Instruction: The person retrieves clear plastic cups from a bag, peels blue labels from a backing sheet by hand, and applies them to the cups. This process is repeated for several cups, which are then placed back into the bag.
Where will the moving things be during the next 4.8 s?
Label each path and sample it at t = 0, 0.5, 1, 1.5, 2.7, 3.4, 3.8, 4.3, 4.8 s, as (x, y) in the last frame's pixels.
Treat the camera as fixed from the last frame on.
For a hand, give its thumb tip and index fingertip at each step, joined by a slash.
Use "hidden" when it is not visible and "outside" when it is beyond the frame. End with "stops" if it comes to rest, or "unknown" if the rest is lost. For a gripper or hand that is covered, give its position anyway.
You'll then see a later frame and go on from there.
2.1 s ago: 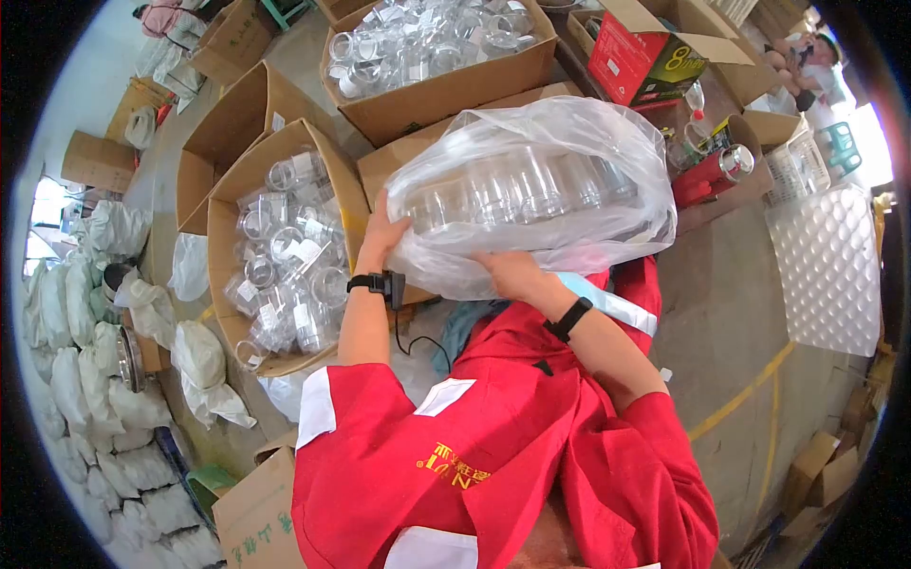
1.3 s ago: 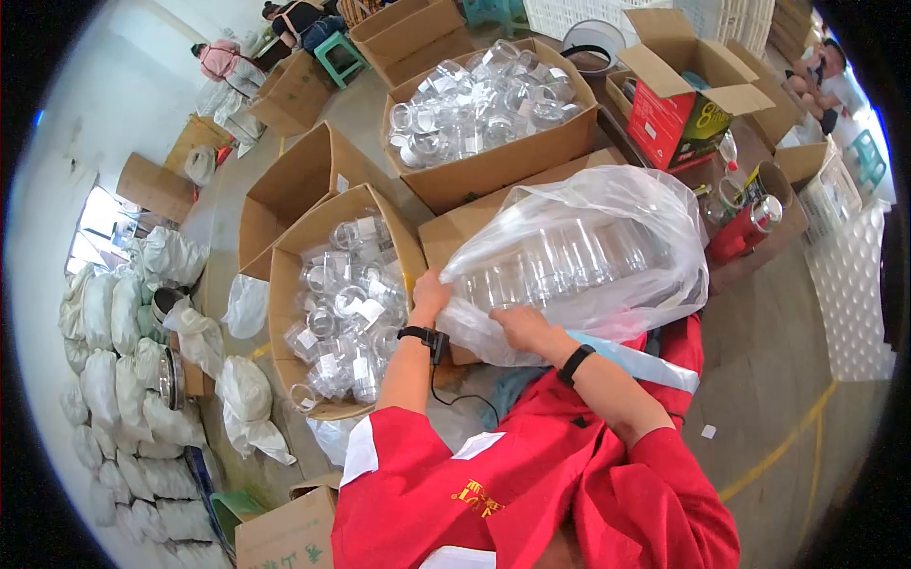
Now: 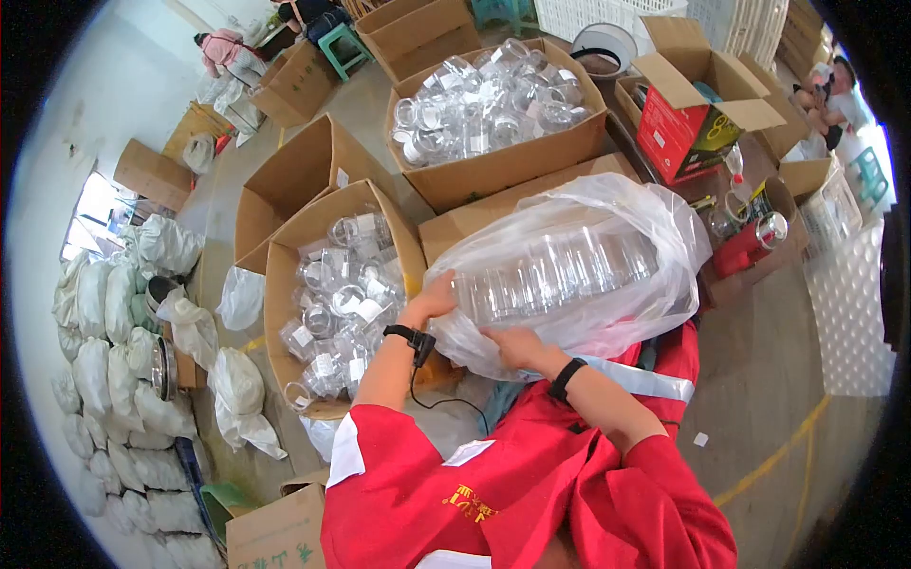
light blue label backing strip: (638, 380) (638, 380) (631, 355) (712, 386) (725, 427) (700, 419) (683, 411) (690, 404) (691, 408)
white printed label: hidden hidden hidden hidden (671, 387) hidden hidden (515, 295) (520, 271)
left hand: (455, 300)/(452, 269) (471, 316)/(456, 268) (471, 312)/(455, 271) (655, 368)/(672, 334) (666, 377)/(676, 351) (653, 382)/(661, 371) (642, 378)/(650, 363) (505, 289)/(498, 264) (514, 256)/(499, 231)
right hand: (504, 352)/(485, 331) (504, 358)/(485, 342) (612, 317)/(600, 295) (697, 361)/(693, 321) (677, 391)/(685, 364) (658, 393)/(664, 363) (654, 389)/(660, 362) (668, 383)/(677, 356) (670, 388)/(680, 361)

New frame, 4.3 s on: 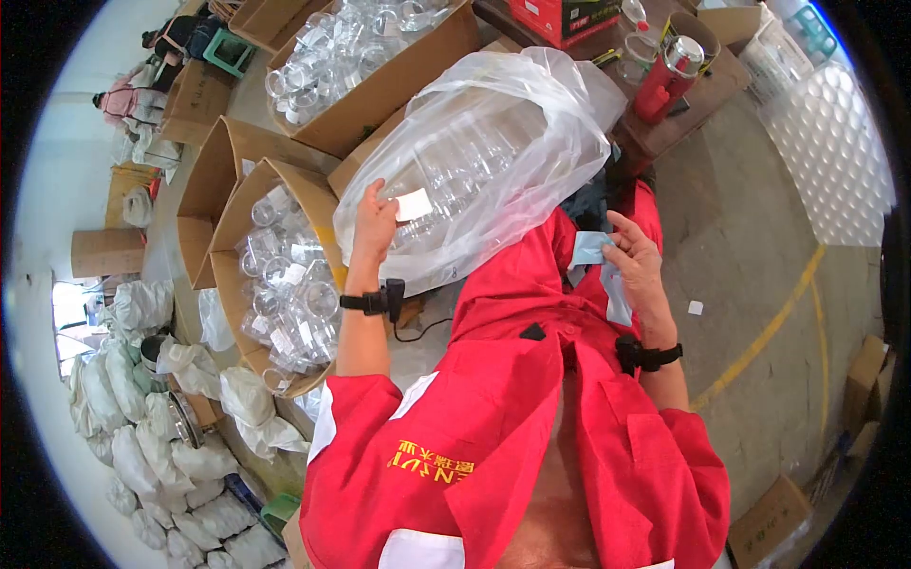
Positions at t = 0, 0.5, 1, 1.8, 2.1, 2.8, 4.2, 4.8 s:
light blue label backing strip: (598, 259) (602, 262) (599, 263) (609, 272) (609, 280) (599, 273) (590, 258) (607, 282)
white printed label: (413, 205) (416, 180) (419, 176) (426, 170) stops
white printed label: hidden hidden hidden (576, 279) (574, 279) (577, 259) (498, 215) (450, 148)
left hand: (395, 202)/(385, 181) (399, 168)/(381, 151) (425, 149)/(402, 146) (574, 275)/(594, 235) (582, 273)/(608, 232) (578, 240)/(585, 202) (484, 211)/(492, 180) (441, 135)/(438, 106)
right hand: (605, 248)/(608, 216) (610, 254)/(614, 220) (606, 254)/(609, 222) (641, 263)/(636, 216) (617, 283)/(617, 221) (593, 265)/(600, 215) (616, 251)/(619, 215) (620, 254)/(622, 220)

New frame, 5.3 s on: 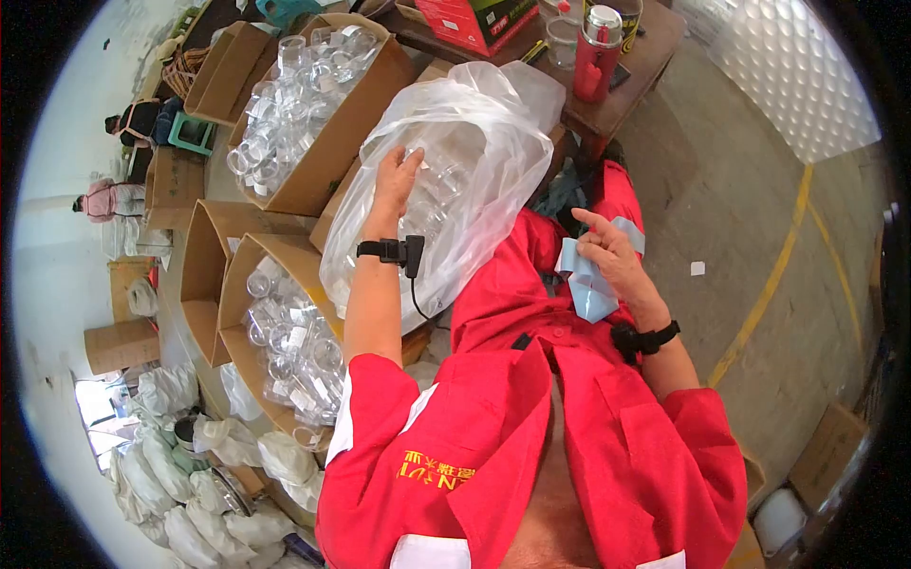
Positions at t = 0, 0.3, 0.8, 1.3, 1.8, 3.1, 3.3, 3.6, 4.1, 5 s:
light blue label backing strip: (587, 275) (584, 275) (579, 277) (573, 276) (570, 281) (571, 279) (569, 281) (572, 281) (567, 274) (565, 273)
clear plastic cup: (414, 219) (414, 219) (414, 219) (414, 219) (335, 218) hidden hidden hidden hidden hidden
clear plastic cup: (431, 184) (431, 184) (431, 184) (431, 184) (386, 206) hidden hidden hidden hidden hidden
white printed label: (388, 214) (388, 214) (388, 214) (388, 214) (330, 201) hidden hidden hidden hidden hidden
white printed label: hidden hidden hidden (413, 180) (379, 197) hidden hidden hidden hidden hidden
white printed label: hidden hidden hidden hidden hidden (534, 297) (530, 288) (538, 281) (491, 274) (431, 264)
left hand: (422, 150)/(404, 148) (418, 145)/(409, 150) (457, 187)/(432, 163) (434, 224)/(418, 213) (386, 231)/(364, 213) (537, 283)/(550, 242) (532, 282)/(543, 238) (545, 278)/(560, 234) (540, 263)/(540, 228) (414, 273)/(409, 248)
right hand: (581, 249)/(573, 215) (578, 251)/(571, 217) (574, 254)/(566, 222) (564, 256)/(556, 223) (566, 259)/(557, 228) (598, 255)/(575, 209) (596, 259)/(580, 214) (567, 274)/(554, 221) (563, 261)/(555, 217) (572, 255)/(562, 211)

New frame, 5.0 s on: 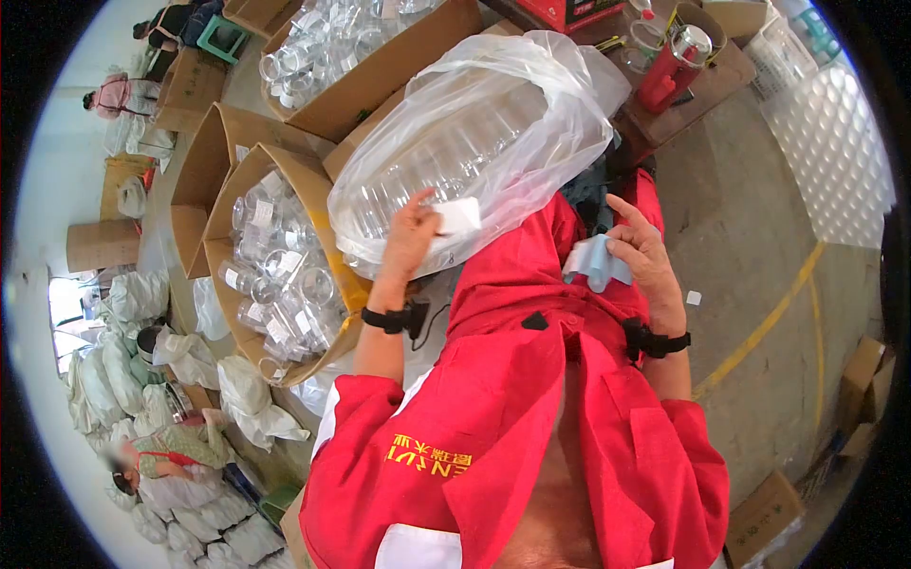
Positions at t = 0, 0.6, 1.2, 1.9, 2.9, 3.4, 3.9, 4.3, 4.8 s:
light blue label backing strip: (596, 262) (602, 264) (611, 265) (608, 273) (587, 264) (607, 241) (610, 240) (612, 239) (618, 263)
white printed label: (458, 216) (414, 185) (430, 172) stops
white printed label: hidden hidden hidden (579, 273) (492, 206) (458, 182) (444, 160) (452, 154) (462, 147)
left hand: (437, 221)/(437, 194) (400, 174)/(386, 144) (523, 214)/(522, 177) (590, 266)/(613, 232) (579, 262)/(590, 249) (440, 182)/(434, 152) (428, 147)/(418, 115) (461, 132)/(435, 108) (577, 225)/(593, 191)
right hand: (609, 247)/(610, 201) (611, 251)/(612, 207) (621, 255)/(617, 205) (607, 259)/(614, 203) (593, 265)/(590, 218) (626, 248)/(628, 205) unknown

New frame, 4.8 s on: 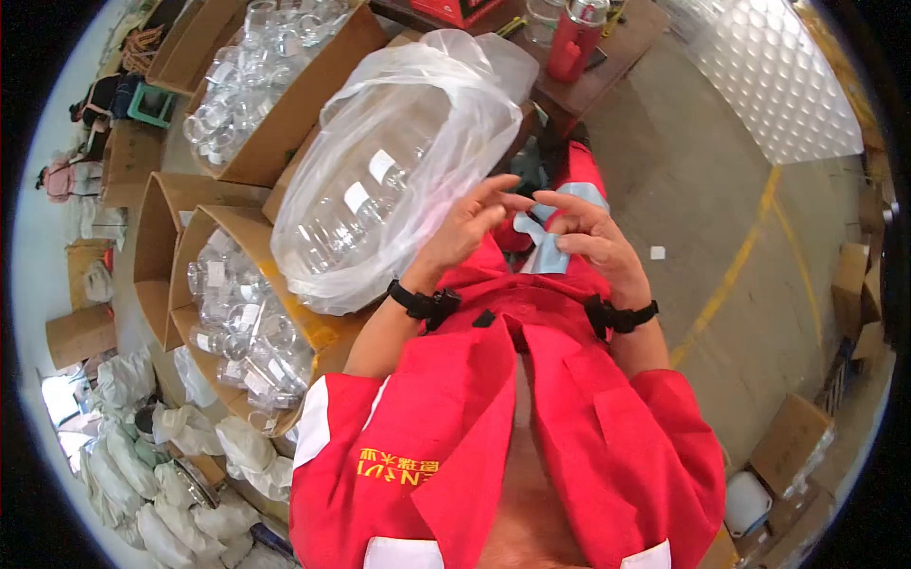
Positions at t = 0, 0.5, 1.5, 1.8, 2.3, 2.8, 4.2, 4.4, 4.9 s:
light blue label backing strip: (548, 242) (562, 243) (535, 248) (516, 254) (530, 232) (539, 235) (553, 257) (542, 244) (530, 240)
white printed label: hidden (522, 247) hidden hidden (314, 237) hidden (329, 225) stops
left hand: (501, 214)/(510, 176) (521, 237)/(540, 206) (523, 252)/(525, 234) (502, 245)/(512, 230) (296, 238)/(283, 216) (308, 229)/(292, 205) (527, 259)/(544, 217) (527, 248)/(545, 203) (526, 254)/(524, 231)
right hand: (561, 244)/(539, 198) (604, 234)/(584, 187) (532, 241)/(519, 198) (523, 245)/(508, 203) (541, 235)/(528, 188) (538, 236)/(526, 191) (572, 242)/(553, 186) (543, 240)/(532, 186) (524, 237)/(515, 190)

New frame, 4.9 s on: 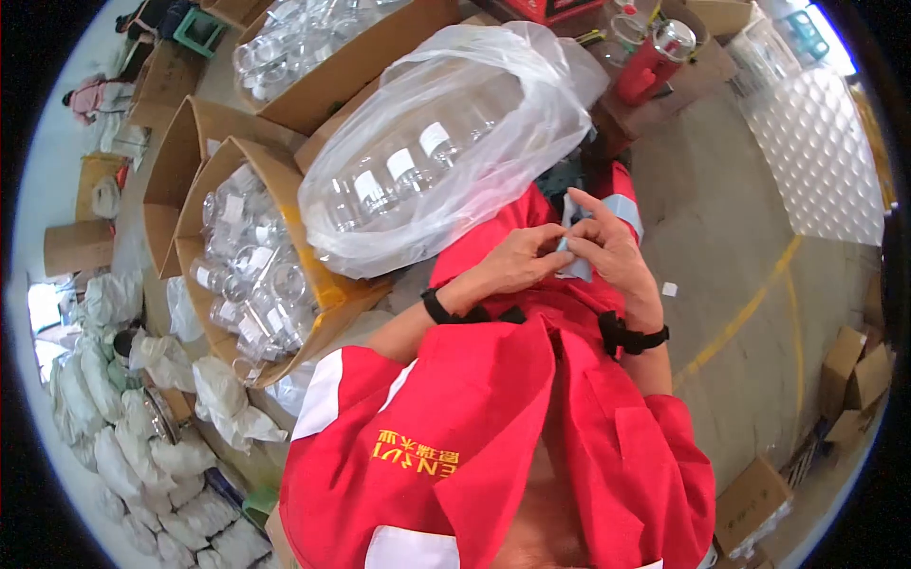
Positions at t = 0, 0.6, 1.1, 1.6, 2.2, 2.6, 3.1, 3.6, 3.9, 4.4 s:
light blue label backing strip: (575, 248) (566, 248) (552, 245) (563, 241) (563, 240) (569, 239) (563, 241) (561, 244) (560, 253) (592, 263)
white printed label: hidden hidden (530, 239) (319, 210) (315, 211) hidden hidden hidden (336, 202) (336, 202)
left hand: (569, 260)/(569, 238) (555, 248)/(563, 237) (531, 234)/(544, 224) (303, 208)/(293, 189) (299, 209)/(290, 183) (311, 205)/(299, 175) (332, 192)/(313, 169) (364, 206)/(341, 189) (449, 213)/(444, 184) (550, 258)/(572, 235)
right hand: (572, 243)/(572, 195) (566, 249)/(562, 200) (570, 247)/(566, 197) (577, 244)/(572, 197) (576, 245)/(571, 197) (580, 246)/(577, 198) (578, 247)/(573, 202) (572, 246)/(564, 200) (569, 255)/(554, 200) (626, 261)/(614, 205)

